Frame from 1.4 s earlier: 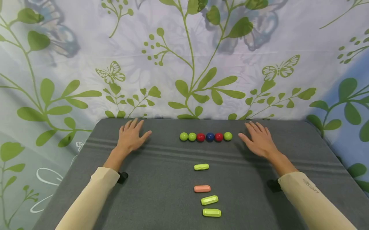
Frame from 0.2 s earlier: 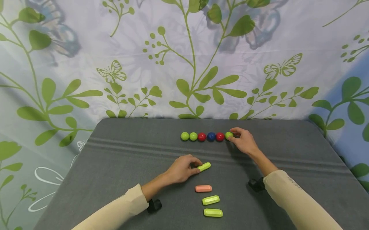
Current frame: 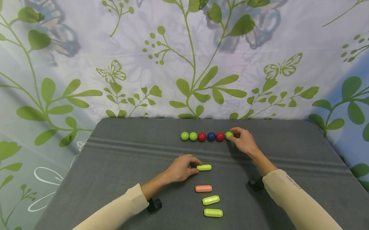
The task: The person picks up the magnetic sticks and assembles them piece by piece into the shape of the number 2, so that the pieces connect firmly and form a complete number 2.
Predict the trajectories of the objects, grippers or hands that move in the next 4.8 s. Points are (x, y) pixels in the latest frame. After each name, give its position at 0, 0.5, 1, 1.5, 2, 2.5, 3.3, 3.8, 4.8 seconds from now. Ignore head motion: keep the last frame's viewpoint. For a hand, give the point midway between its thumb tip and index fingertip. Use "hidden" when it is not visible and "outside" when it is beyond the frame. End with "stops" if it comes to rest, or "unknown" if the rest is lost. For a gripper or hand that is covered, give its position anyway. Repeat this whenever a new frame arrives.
green magnetic ball: (229, 135) (230, 136) (230, 136) (223, 150) (221, 159) stops
lime green magnetic stick: (204, 167) (204, 167) (204, 168) (204, 168) (204, 168) (204, 168) (207, 159) stops
left hand: (204, 170) (204, 170) (204, 170) (204, 170) (204, 170) (204, 170) (207, 160) (208, 159) (206, 155)
right hand: (233, 135) (233, 135) (235, 136) (227, 150) (224, 159) stops

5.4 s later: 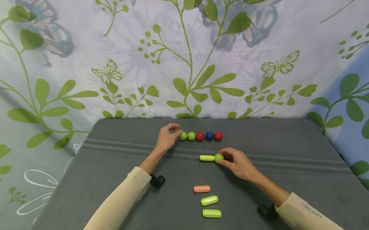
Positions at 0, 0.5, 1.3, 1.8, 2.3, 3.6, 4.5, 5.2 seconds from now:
green magnetic ball: (183, 136) (183, 136) (183, 136) (182, 139) (191, 155) (195, 157) stops
left hand: (184, 129) (186, 135) (185, 135) (184, 138) (195, 154) (198, 157) stops
right hand: (222, 159) (221, 159) (222, 159) (222, 159) (222, 159) (221, 159) (208, 184) (208, 187)

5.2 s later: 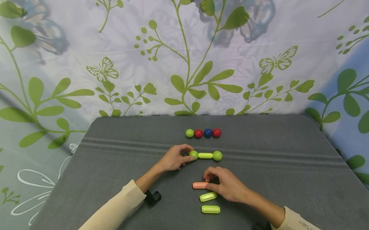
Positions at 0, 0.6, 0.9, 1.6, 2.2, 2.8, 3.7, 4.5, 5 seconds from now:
salmon pink magnetic stick: (201, 185) (212, 182) (213, 183) (215, 176) (223, 168) (222, 166) (219, 167) stops
right hand: (206, 185) (217, 182) (213, 182) (216, 174) (224, 167) (223, 163) (220, 167) stops

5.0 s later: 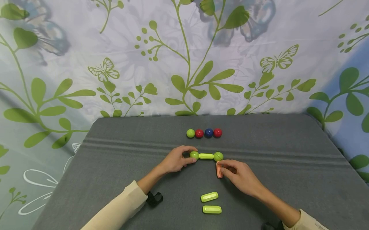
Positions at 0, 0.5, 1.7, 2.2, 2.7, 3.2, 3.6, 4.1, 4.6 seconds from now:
red magnetic ball: (217, 133) (217, 133) (217, 133) (217, 133) (218, 133) (219, 145) (219, 163) (220, 179) (222, 182)
right hand: (221, 167) (224, 156) (219, 131) (220, 132) (221, 132) (224, 146) (222, 163) (221, 179) (222, 182)

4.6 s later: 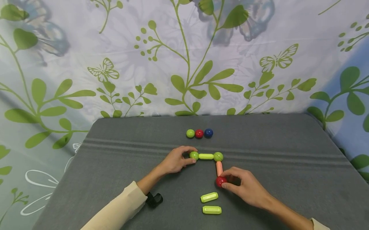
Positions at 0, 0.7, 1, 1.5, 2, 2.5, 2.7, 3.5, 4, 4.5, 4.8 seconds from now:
right hand: (222, 182) (223, 183) (223, 181) (220, 174) (220, 176) (219, 174) (219, 175) (224, 181) stops

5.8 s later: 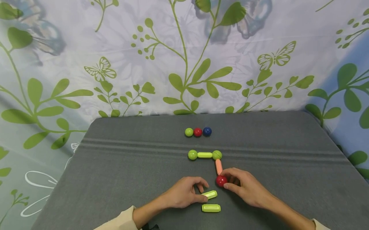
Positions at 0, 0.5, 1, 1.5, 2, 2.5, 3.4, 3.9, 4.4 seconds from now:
lime green magnetic stick: (209, 195) (208, 195) (208, 195) (207, 184) (209, 181) stops
left hand: (211, 196) (210, 198) (210, 197) (209, 187) (211, 183) (210, 182) (210, 181) (205, 173) (190, 143)

